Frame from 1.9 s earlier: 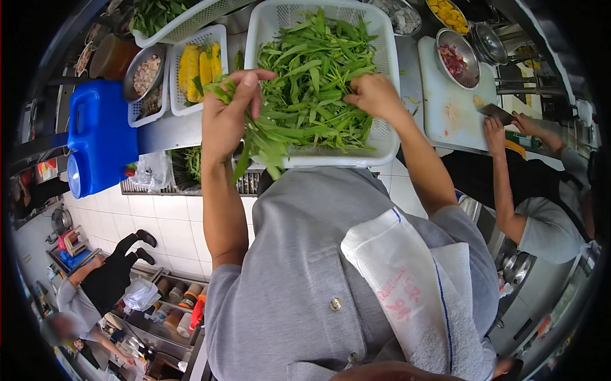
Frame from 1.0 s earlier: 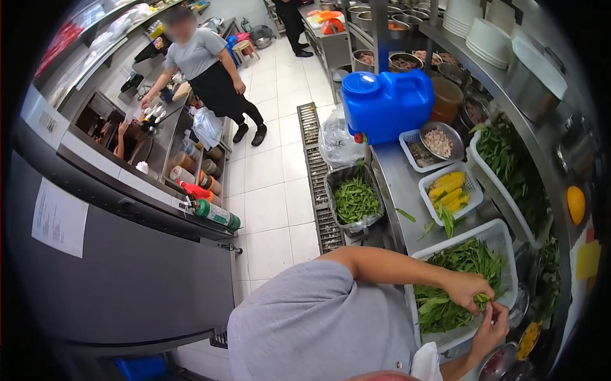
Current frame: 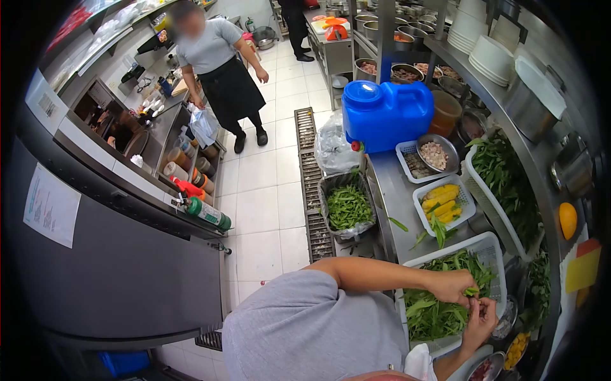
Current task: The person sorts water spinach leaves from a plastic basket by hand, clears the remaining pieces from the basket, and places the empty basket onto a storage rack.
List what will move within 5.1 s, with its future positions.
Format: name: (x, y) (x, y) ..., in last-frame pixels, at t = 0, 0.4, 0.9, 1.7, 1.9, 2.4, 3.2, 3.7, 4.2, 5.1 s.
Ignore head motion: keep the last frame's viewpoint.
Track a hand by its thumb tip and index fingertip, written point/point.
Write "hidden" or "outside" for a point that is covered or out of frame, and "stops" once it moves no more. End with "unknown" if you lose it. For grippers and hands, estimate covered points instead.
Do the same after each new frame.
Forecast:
bunch of water spinach stems: (458, 297) (460, 273) (459, 240) (427, 272) (425, 274) (433, 295) (426, 256) (448, 274) (449, 250) (442, 265)
left hand: (464, 308)/(469, 302) (478, 271)/(475, 273) (475, 236)/(472, 242) (452, 264)/(458, 250) (453, 264)/(451, 250) (455, 298)/(455, 291) (460, 243)/(464, 243) (469, 275)/(471, 273) (480, 225)/(483, 227) (475, 244)/(481, 243)
right hand: (476, 300)/(477, 303) (475, 306)/(483, 301) (463, 323)/(470, 318) (470, 295)/(480, 288) (471, 289)/(473, 286) (463, 295)/(467, 287) (480, 300)/(480, 296) (479, 273)/(482, 264) (496, 305)/(507, 295) (477, 254)/(487, 237)

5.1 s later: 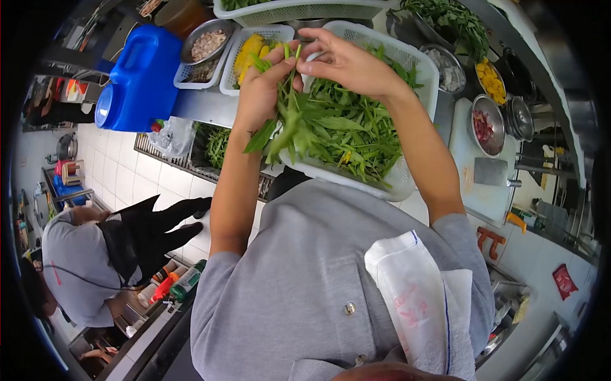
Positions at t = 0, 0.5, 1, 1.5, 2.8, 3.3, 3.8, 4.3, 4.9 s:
bunch of water spinach stems: (289, 114) (289, 104) (286, 92) (280, 101) (290, 106) (290, 109) (293, 112) (294, 113) (309, 121)
left hand: (290, 58)/(301, 47) (292, 48)/(302, 50) (266, 49)/(274, 59) (261, 57)/(268, 64) (239, 65)/(269, 56) (239, 74)/(267, 58) (252, 80)/(276, 63) (262, 78)/(295, 65) (325, 80)/(333, 82)
right hand: (303, 62)/(297, 36) (378, 66)/(377, 61) (326, 109)/(328, 106) (363, 89)/(364, 85) (321, 115)/(319, 106) (309, 113)/(310, 103) (310, 108)/(308, 103) (307, 115)/(309, 109) (339, 81)/(345, 73)

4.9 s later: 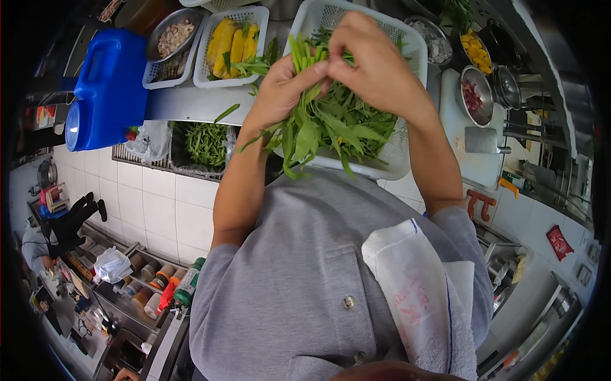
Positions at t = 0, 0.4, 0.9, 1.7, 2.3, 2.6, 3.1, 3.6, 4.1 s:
bunch of water spinach stems: (305, 110) (301, 114) (312, 146) (289, 116) (284, 112) (298, 55) (245, 69) (198, 142) (215, 140)
pile of loose water spinach: (361, 105) (361, 105) (361, 105) (361, 105) (361, 105) (361, 105) (361, 105) (361, 105) (382, 84)
left hand: (320, 63)/(328, 64) (319, 84)/(324, 68) (323, 113)/(329, 100) (297, 75)/(296, 79) (287, 64)/(286, 59) (363, 25)/(369, 12) (220, 2)/outside (148, 100)/(164, 92) (175, 97)/(193, 96)
right hand: (335, 62)/(341, 54) (408, 95)/(402, 86) (319, 108)/(315, 72) (369, 38)/(360, 36) (384, 18)/(384, 9) (377, 34)/(374, 22) (386, 88)/(382, 74) (362, 71)/(345, 57) (450, 53)/(447, 45)

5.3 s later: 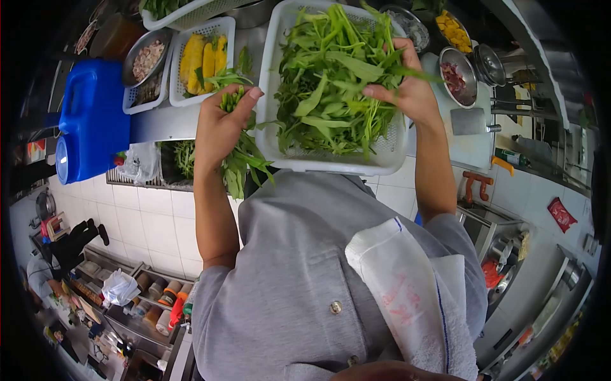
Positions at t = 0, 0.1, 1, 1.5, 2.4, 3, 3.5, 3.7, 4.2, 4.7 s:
bunch of water spinach stems: (239, 143) (242, 141) (235, 150) (247, 126) (250, 162) (284, 138) (297, 135) (283, 133) (281, 144) (256, 137)
left hand: (259, 90)/(259, 97) (266, 88)/(263, 94) (243, 103)/(243, 103) (247, 75)/(248, 55) (241, 124)/(245, 123) (304, 92)/(304, 87) (322, 85)/(327, 89) (317, 93)/(316, 98) (305, 102)/(304, 110) (233, 70)/(253, 68)
right hand: (365, 88)/(379, 55) (378, 91)/(390, 63) (325, 18)/(325, 14) (396, 14)/(388, 10) (330, 80)/(321, 73) (349, 73)/(353, 65) (355, 70)/(357, 41) (334, 85)/(322, 68) (331, 80)/(325, 75) (295, 114)/(279, 74)

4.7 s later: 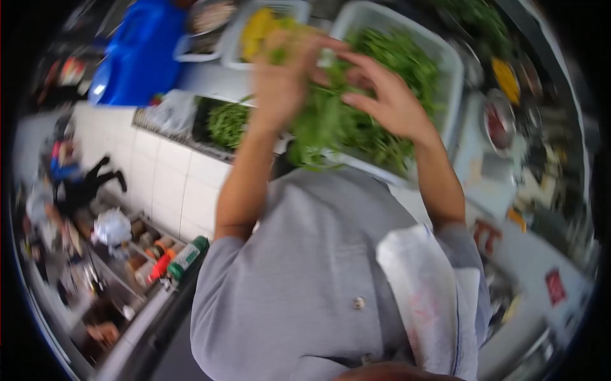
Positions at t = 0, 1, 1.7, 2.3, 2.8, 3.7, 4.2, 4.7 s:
bunch of water spinach stems: (313, 105) (287, 95) (312, 97) (267, 106) (267, 110) (322, 114) (300, 127) (348, 97)
left hand: (314, 39)/(329, 45) (225, 46)/(245, 33) (328, 50)/(334, 45) (266, 57)/(269, 56) (276, 68)/(279, 67) (353, 89)/(354, 91) (312, 94)/(314, 101) (393, 60)/(387, 51)
right hand: (352, 100)/(346, 60) (342, 92)/(340, 84) (412, 66)/(414, 61) (414, 67)/(413, 59) (387, 52)/(386, 50) (430, 96)/(425, 87) (394, 35)/(391, 26) (523, 89)/(521, 77)

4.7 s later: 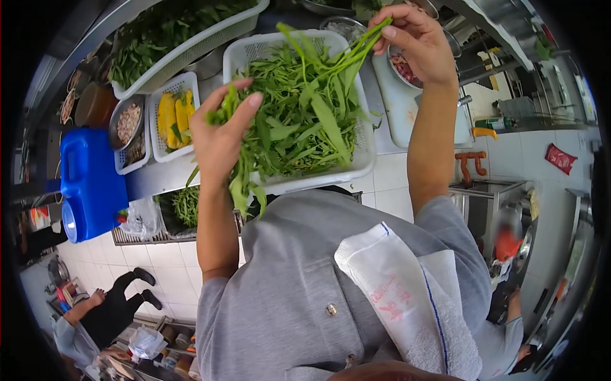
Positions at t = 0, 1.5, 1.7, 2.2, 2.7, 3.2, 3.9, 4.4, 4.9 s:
bunch of water spinach stems: (243, 148) (256, 132) (258, 128) (254, 126) (255, 138) (232, 152) (257, 130) (271, 123) (239, 141)
left hand: (258, 94)/(253, 88) (262, 87)/(266, 91) (266, 87)/(270, 82) (257, 80)/(260, 80) (267, 94)/(267, 93) (216, 111)/(218, 108) (260, 84)/(260, 80) (276, 85)/(272, 84) (228, 100)/(227, 98)
right hand: (387, 27)/(379, 18) (260, 77)/(253, 69) (269, 66)/(258, 54) (271, 76)/(270, 71) (297, 47)/(298, 42) (333, 73)/(331, 68) (334, 84)/(335, 75) (327, 90)/(321, 80) (325, 81)/(314, 70)

